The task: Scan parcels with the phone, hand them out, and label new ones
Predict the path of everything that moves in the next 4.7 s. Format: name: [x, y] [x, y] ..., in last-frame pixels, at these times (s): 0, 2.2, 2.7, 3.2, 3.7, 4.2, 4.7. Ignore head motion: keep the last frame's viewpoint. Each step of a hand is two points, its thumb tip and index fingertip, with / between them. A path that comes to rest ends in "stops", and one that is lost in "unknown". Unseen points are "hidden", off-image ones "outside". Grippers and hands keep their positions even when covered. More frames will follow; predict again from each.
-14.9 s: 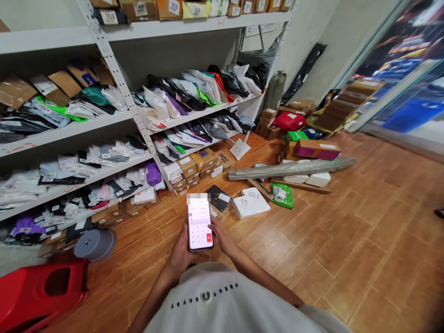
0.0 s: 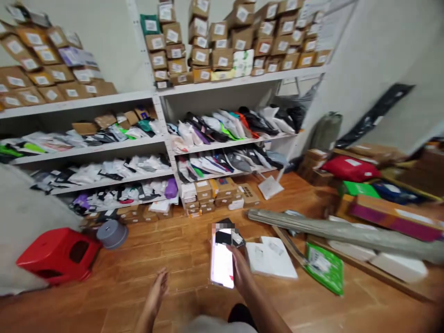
smartphone: [223, 256] [102, 196] [98, 194] [98, 193] [95, 191] stops
left hand: [168, 266]/[171, 264] [93, 209]/[102, 209] [91, 193]/[103, 192] [90, 192]/[103, 191] [86, 189]/[100, 189] [89, 190]/[103, 190] [89, 189]/[101, 187]
right hand: [225, 245]/[223, 245] [96, 193]/[98, 193] [97, 191]/[101, 192] [96, 192]/[101, 190] [96, 193]/[98, 189] [97, 193]/[99, 189] [93, 190]/[98, 186]

